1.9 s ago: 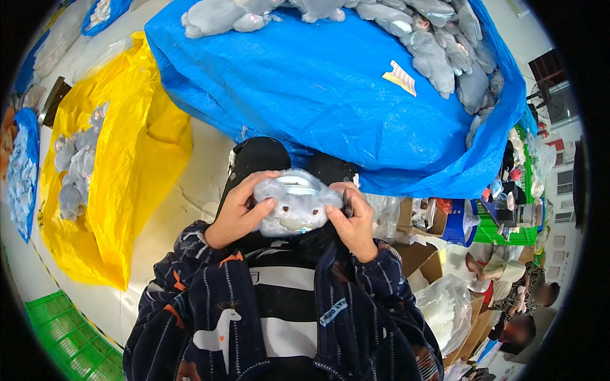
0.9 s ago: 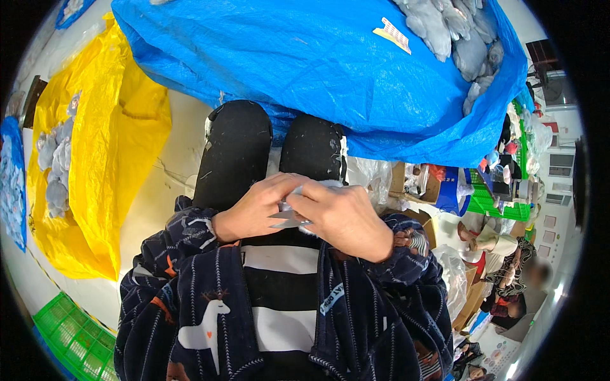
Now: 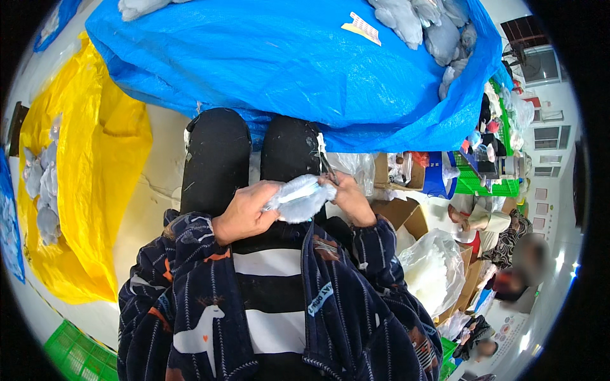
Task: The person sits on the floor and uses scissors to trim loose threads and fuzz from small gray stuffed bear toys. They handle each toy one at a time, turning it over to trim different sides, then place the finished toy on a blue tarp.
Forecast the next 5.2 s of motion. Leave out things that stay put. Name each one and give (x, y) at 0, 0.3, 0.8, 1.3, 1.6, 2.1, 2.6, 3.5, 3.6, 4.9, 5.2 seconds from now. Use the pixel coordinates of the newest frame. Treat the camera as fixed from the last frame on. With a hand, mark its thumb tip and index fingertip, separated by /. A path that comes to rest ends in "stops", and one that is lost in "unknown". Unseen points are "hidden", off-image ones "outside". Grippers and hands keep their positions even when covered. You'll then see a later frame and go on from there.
gray plush bear toy: (299, 198) (296, 192) (272, 174) (269, 172) (272, 165) (270, 157) (268, 164) (268, 158) stops
small metal thread scissors: (329, 170) (331, 152) (329, 150) (312, 127) (329, 128) (263, 165) (286, 149) (320, 167) (318, 166) (315, 170) (317, 172)
left hand: (279, 208)/(280, 188) (278, 203)/(274, 182) (260, 157)/(260, 138) (239, 139)/(252, 134) (236, 187)/(234, 162) (237, 169)/(244, 163) (235, 173)/(239, 165) (278, 198)/(287, 175) (301, 199)/(311, 179) (292, 200)/(305, 179) (292, 200)/(302, 182)
right hand: (318, 180)/(318, 186) (316, 166)/(318, 172) (312, 160)/(314, 149) (301, 129)/(296, 142) (312, 128)/(312, 125) (252, 171)/(257, 150) (282, 156)/(289, 143) (306, 175)/(305, 168) (307, 175)/(306, 168) (313, 177)/(317, 166) (316, 180)/(319, 168)

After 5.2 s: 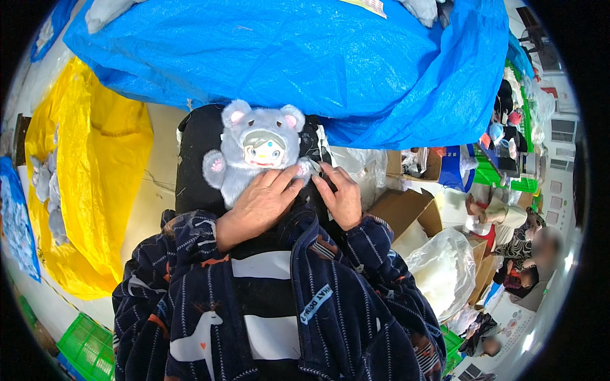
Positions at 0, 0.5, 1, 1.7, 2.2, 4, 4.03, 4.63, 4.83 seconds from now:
gray plush bear toy: (258, 158) (259, 158) (259, 157) (262, 161) (270, 146) hidden hidden hidden hidden
gray plush bear toy: (420, 10) (420, 10) (420, 10) (420, 10) (420, 10) (420, 10) (420, 10) outside outside
small metal thread scissors: (317, 170) (311, 162) (307, 165) (348, 178) (352, 156) (422, 9) (419, 10) (418, 3) (408, 8)
left hand: (290, 201)/(300, 181) (289, 200)/(300, 182) (288, 201)/(299, 184) (234, 207)/(236, 201) (244, 188)/(256, 190) (53, 191)/(58, 156) (68, 182)/(75, 153) (200, 156)/(212, 155) (200, 165)/(210, 162)
right hand: (316, 178)/(321, 165) (315, 172)/(318, 156) (301, 169)/(305, 157) (337, 168)/(339, 170) (340, 157)/(329, 160) (416, 17)/(424, 12) (418, 20)/(427, 16) (410, 9)/outside (409, 15)/(416, 2)

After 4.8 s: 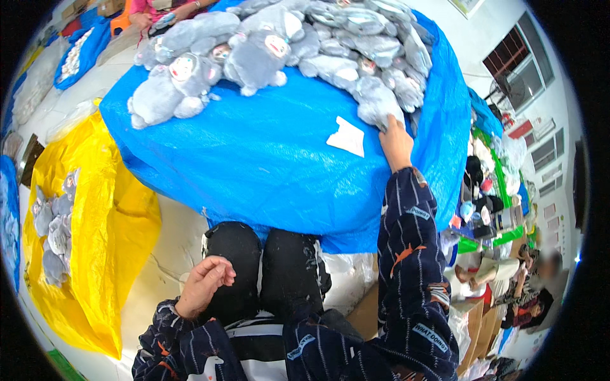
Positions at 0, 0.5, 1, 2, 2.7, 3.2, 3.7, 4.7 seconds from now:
gray plush bear toy: (376, 99) (341, 170) (272, 276) (271, 291) (287, 282) (289, 274) (285, 296) (271, 285)
small metal thread scissors: (385, 124) (404, 202) (315, 269) (323, 287) (272, 311) (292, 294) (305, 262) (318, 257)
left hand: (221, 266)/(229, 265) (236, 256)/(247, 239) (245, 281)/(247, 263) (259, 298)/(258, 280) (273, 303)/(268, 282) (280, 294)/(276, 286) (264, 310)/(271, 300) (252, 264)/(257, 257)
right hand: (385, 131)/(391, 117) (374, 208)/(375, 195) (296, 272)/(299, 255) (305, 283)/(307, 272) (277, 305)/(273, 296) (296, 289)/(299, 284) (297, 272)/(297, 272) (299, 261)/(298, 258)

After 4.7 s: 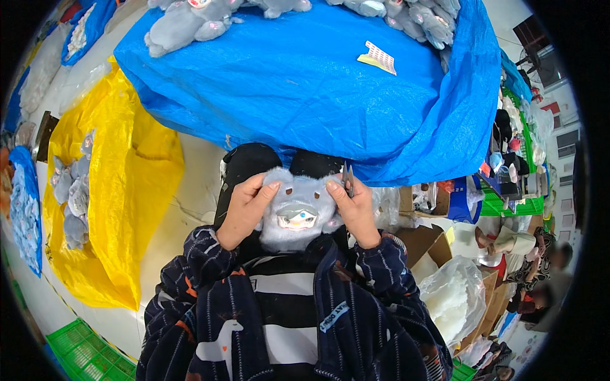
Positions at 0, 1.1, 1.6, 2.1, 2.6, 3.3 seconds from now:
gray plush bear toy: (296, 210) (299, 198) (295, 196) (292, 200) (293, 194) (295, 192)
small metal thread scissors: (348, 181) (291, 207) (279, 208) (321, 182) (346, 196) (357, 203)
left hand: (277, 185)/(282, 179) (270, 208)/(274, 203) (264, 207)/(271, 207) (261, 215)/(265, 210) (317, 229)/(324, 207) (315, 228)/(326, 208)
right hand: (327, 184)/(326, 183) (295, 213)/(298, 194) (286, 214)/(288, 197) (320, 188)/(326, 174) (333, 203)/(332, 207) (344, 204)/(345, 198)

